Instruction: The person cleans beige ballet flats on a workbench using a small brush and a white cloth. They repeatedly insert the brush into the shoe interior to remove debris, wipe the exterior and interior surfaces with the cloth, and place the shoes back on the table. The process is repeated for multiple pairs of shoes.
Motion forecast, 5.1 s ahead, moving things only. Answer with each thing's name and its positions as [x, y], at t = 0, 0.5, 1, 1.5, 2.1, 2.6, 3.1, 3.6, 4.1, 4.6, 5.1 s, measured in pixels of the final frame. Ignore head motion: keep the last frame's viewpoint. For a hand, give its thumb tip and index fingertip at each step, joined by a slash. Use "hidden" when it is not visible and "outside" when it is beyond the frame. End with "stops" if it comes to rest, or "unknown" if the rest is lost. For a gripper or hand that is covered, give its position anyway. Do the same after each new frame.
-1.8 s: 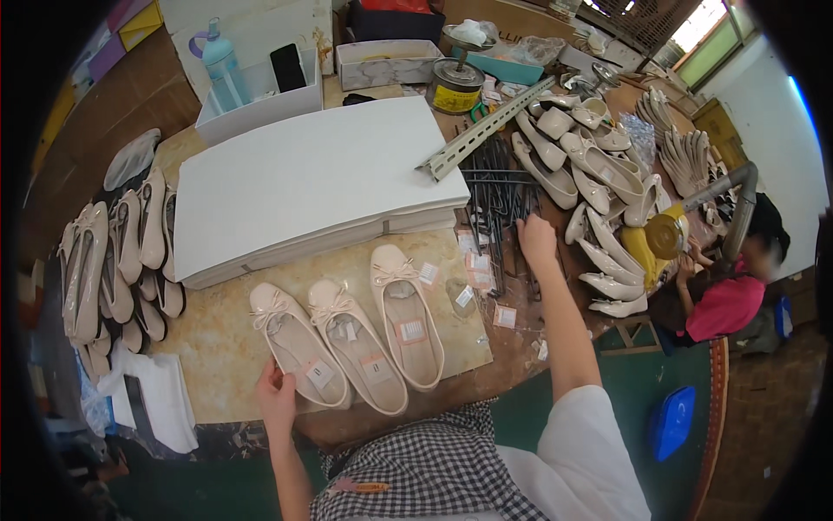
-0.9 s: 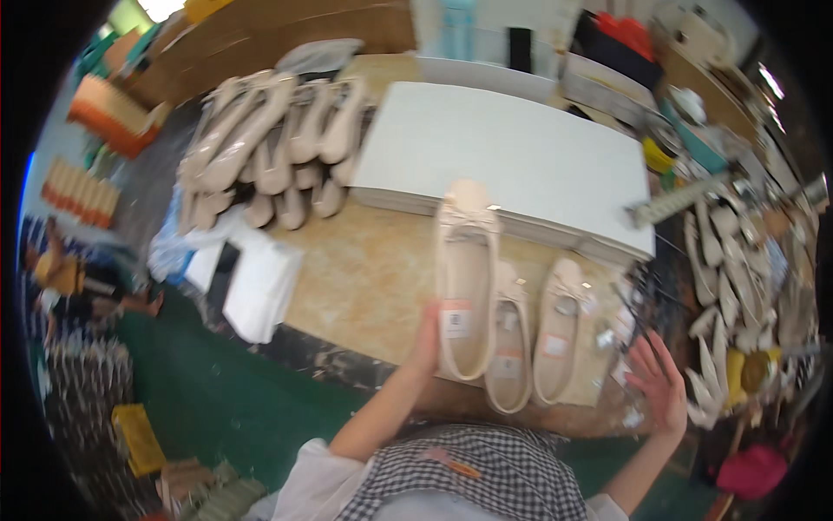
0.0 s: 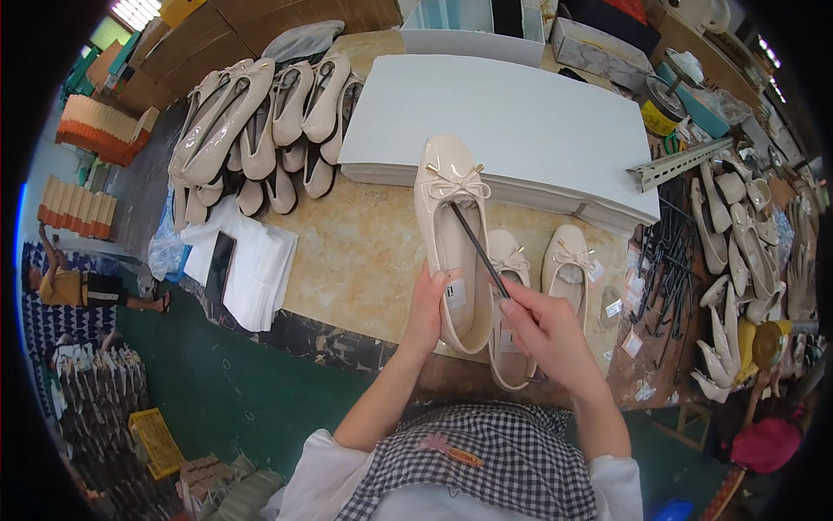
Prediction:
beige ballet flat with bow: [453, 245] [442, 264] [376, 271] [376, 271] [376, 271] [376, 271] [376, 271] [376, 271] [332, 224] [261, 59] [261, 61]
beige ballet flat with bow: [509, 310] [509, 310] [507, 308] [474, 261] [450, 286] [419, 286] [419, 286] [419, 286] [408, 231] [294, 72] [297, 73]
beige ballet flat with bow: [566, 280] [566, 280] [566, 280] [566, 280] [566, 280] [536, 309] [491, 259] [496, 282] [447, 295] [320, 91] [337, 81]
beige ballet flat with bow: hidden hidden hidden hidden hidden hidden hidden hidden hidden [728, 206] [749, 190]
black plastic shoe stick: [480, 251] [451, 263] [366, 279] [366, 279] [366, 279] [366, 279] [366, 279] [366, 279] hidden hidden hidden
black plastic shoe stick: hidden hidden [681, 315] [507, 265] [451, 298] [414, 294] [414, 294] [414, 294] hidden hidden hidden
black plastic shoe stick: hidden hidden hidden hidden hidden [686, 296] [518, 259] [500, 285] hidden hidden hidden
orange rubber finger cot: hidden hidden hidden hidden hidden hidden hidden hidden [372, 214] [494, 225] [604, 242]
left hand: [440, 271]/[450, 251] [429, 300]/[437, 286] [482, 316]/[480, 284] [455, 282]/[468, 267] [425, 303]/[433, 289] [507, 307]/[517, 300] [480, 291]/[481, 263] [491, 322]/[489, 293] [397, 265]/[389, 247] [281, 72]/[272, 58] [595, 255]/[602, 224]
right hand: [504, 309]/[496, 276] [468, 309]/[468, 280] [675, 330]/[680, 336] [527, 318]/[521, 291] [541, 315]/[541, 289] [679, 314]/[685, 315] [539, 312]/[531, 288] [512, 313]/[513, 286] [593, 323]/[587, 307] [719, 229]/[731, 212] [746, 220]/[747, 214]

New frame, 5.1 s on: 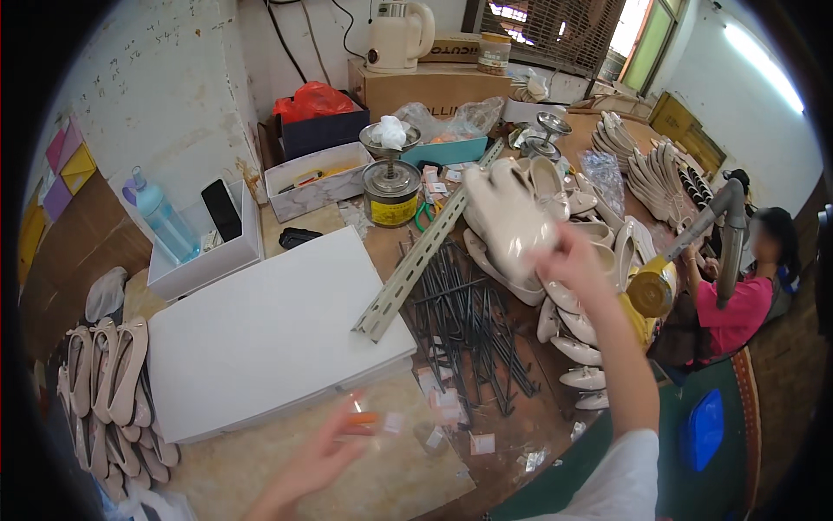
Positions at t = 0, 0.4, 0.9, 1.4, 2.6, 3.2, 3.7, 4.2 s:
beige ballet flat with bow: [505, 224] [326, 458] [278, 480] [249, 499] [258, 517] stops
beige ballet flat with bow: hidden [513, 290] [508, 291] [286, 483] stops
beige ballet flat with bow: hidden [499, 339] [499, 339] [499, 339] [341, 489] [326, 502] stops
beige ballet flat with sachet: hidden hidden hidden hidden [578, 295] [519, 346] stops
white tissue paper sheet: [276, 332] [276, 332] [276, 332] [276, 332] [276, 332] [249, 335] [219, 387] [219, 387]
orange rubber finger cot: [362, 419] hidden hidden hidden hidden [223, 338] [345, 501] [338, 514]
left hand: [355, 443]/[355, 401] [320, 497]/[307, 468] [263, 494]/[251, 477] outside/[255, 514] [389, 504]/[376, 482] [264, 360]/[239, 329] [247, 519]/[313, 468] outside/[307, 484]
right hand: [518, 261]/[522, 244] [511, 293]/[492, 274] [512, 317]/[503, 300] [564, 255]/[564, 251] [576, 324]/[578, 305] [380, 496]/[373, 436] [365, 473]/[337, 465] outside/[329, 506]

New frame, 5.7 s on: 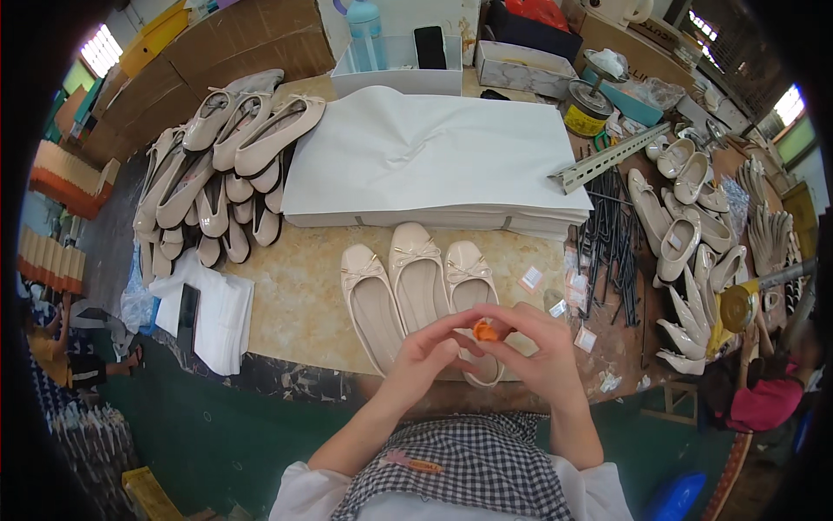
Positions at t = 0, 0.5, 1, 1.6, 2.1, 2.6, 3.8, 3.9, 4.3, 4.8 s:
orange rubber finger cot: [487, 331] [473, 339] [473, 328] [479, 338] [478, 357] [470, 364] [471, 383] [468, 385] [471, 400] [462, 391]
left hand: [457, 346]/[475, 309] [454, 341]/[454, 327] [458, 332]/[459, 312] [458, 348]/[460, 335] [458, 354]/[456, 339] [460, 359]/[459, 347] [469, 394]/[441, 402] [468, 397]/[457, 404] [471, 404]/[479, 402] [460, 390]/[476, 356]
right hand: [491, 343]/[487, 304] [492, 339]/[493, 324] [500, 335]/[502, 318] [503, 330]/[500, 313] [479, 348]/[469, 322] [473, 360]/[467, 340] [474, 343]/[466, 344] [470, 345]/[462, 347] [473, 347]/[463, 351] [472, 355]/[468, 353]

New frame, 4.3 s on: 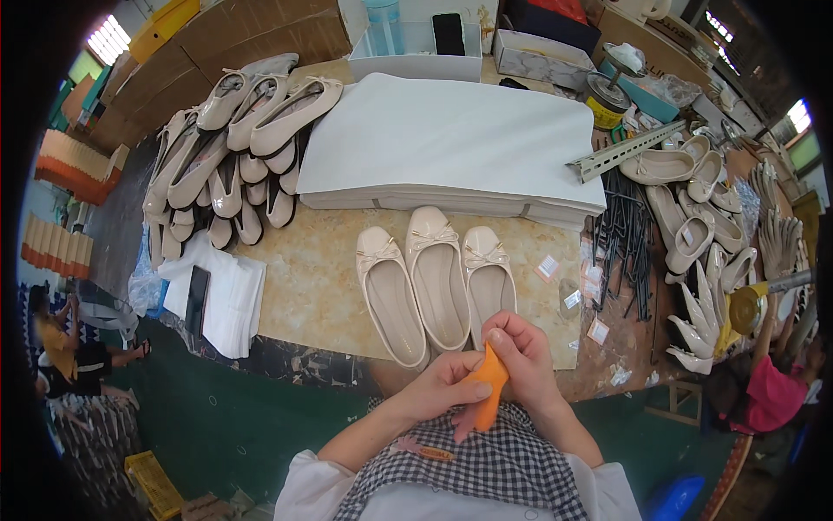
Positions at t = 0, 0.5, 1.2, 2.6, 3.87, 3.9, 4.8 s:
white tissue paper sheet: [449, 137] [449, 137] [449, 137] [533, 294] [482, 287] stops
white tissue paper sheet: hidden hidden hidden [440, 144] [440, 144] [437, 145] [458, 278]
orange rubber finger cot: [487, 386] [479, 376] [521, 338] [531, 323] [437, 108] [412, 101] [424, 258]
left hand: [487, 389]/[495, 388] [477, 375]/[493, 342] [480, 371]/[490, 289] [526, 396]/[532, 388] [483, 181]/[471, 144] [474, 166]/[463, 133] [429, 279]/[433, 259]
right hand: [491, 332]/[481, 335] [490, 340]/[486, 338] [500, 327]/[501, 318] [529, 321]/[525, 293] [518, 293]/[518, 265] [523, 297]/[523, 271] [458, 310]/[458, 262]

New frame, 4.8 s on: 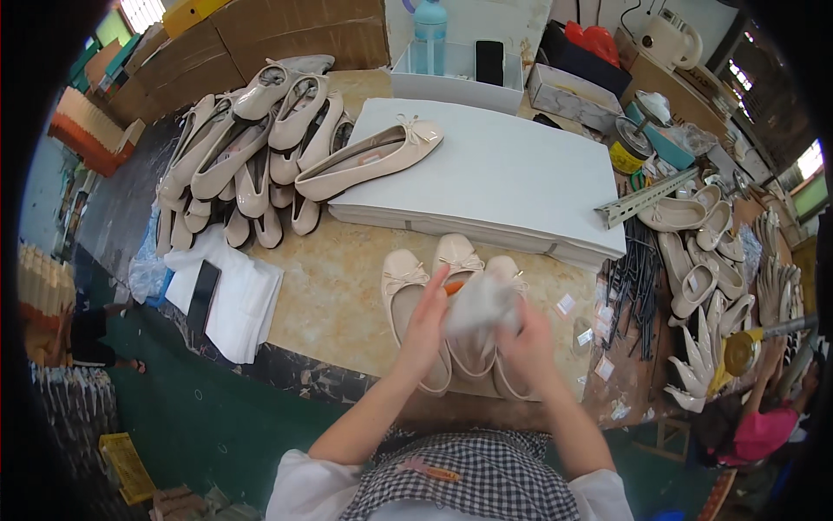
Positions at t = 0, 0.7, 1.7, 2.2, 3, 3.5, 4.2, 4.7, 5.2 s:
beige ballet flat with bow: [368, 159] [368, 159] [203, 113] hidden hidden [207, 125] stops
beige ballet flat with bow: [407, 313] [407, 313] [407, 313] [407, 313] [407, 313] [407, 313] [418, 321] [407, 319] [419, 291]
black plastic shoe stick: hidden hidden hidden hidden hidden hidden hidden [631, 295] [596, 295]
white tissue paper sheet: [480, 307] [459, 287] stops
white tissue paper sheet: [482, 172] [482, 172] [482, 172] [496, 180] [523, 319] [429, 324] [412, 305] [395, 300] [411, 265]
orange rubber finger cot: [454, 287] hidden [176, 95] [423, 140] [466, 322] [386, 310] [446, 377] hidden hidden
left hand: [459, 308]/[461, 288] [490, 370]/[476, 360] [199, 102]/[201, 87] [450, 167]/[449, 138] [485, 411]/[495, 398] [397, 329]/[397, 305] [465, 392]/[448, 392] [386, 345]/[379, 312] [410, 322]/[420, 312]
right hand: [483, 339]/[487, 293] [464, 281]/[470, 242] [542, 337]/[541, 320] [524, 355]/[527, 334] [523, 320]/[502, 301] [428, 355]/[420, 306] [411, 289]/[411, 259] [615, 307]/[620, 313] [592, 343]/[598, 322]

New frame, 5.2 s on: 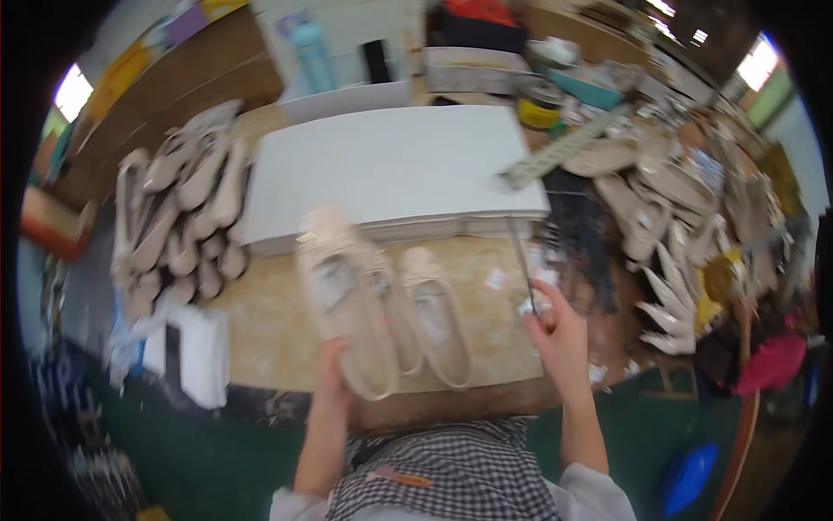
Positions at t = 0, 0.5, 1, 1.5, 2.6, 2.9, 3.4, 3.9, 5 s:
beige ballet flat with bow: [348, 302] [354, 291] [350, 308] [311, 335] [289, 339] stops
beige ballet flat with bow: [392, 310] [392, 310] [392, 310] [392, 310] [363, 283] [347, 294] [349, 295] [343, 299] [342, 343]
beige ballet flat with bow: [436, 317] [436, 317] [436, 317] [436, 317] [436, 317] [436, 317] [436, 317] [436, 317] [399, 298]
black plastic shoe stick: [523, 264] [370, 293] [360, 292] [312, 344] [282, 344] stops
black plastic shoe stick: hidden hidden hidden hidden [386, 299] [378, 299] [368, 290] [355, 290] [340, 352]
white tissue paper sheet: [433, 310] [433, 310] [433, 310] [433, 310] [433, 310] [433, 310] [433, 310] [433, 310] [394, 291]
white tissue paper sheet: [379, 287] [379, 287] [379, 287] [379, 287] [357, 252] [344, 268] [343, 261] [338, 262] hidden
white tissue paper sheet: [333, 280] [345, 278] [344, 282] [308, 317] [297, 314] stops
left hand: [343, 334]/[356, 322] [335, 322]/[354, 299] [345, 344]/[364, 315] [301, 344]/[295, 330] [343, 314]/[350, 300] [338, 324]/[345, 300] [323, 327]/[348, 303] [331, 335]/[348, 313] [389, 319]/[400, 304]
right hand: [533, 316]/[535, 292] [407, 343]/[394, 319] [379, 331]/[376, 301] [556, 283]/[557, 276] [417, 352]/[407, 321] [403, 344]/[387, 318] [380, 339]/[372, 311] [365, 334]/[364, 294] [468, 354]/[456, 325]

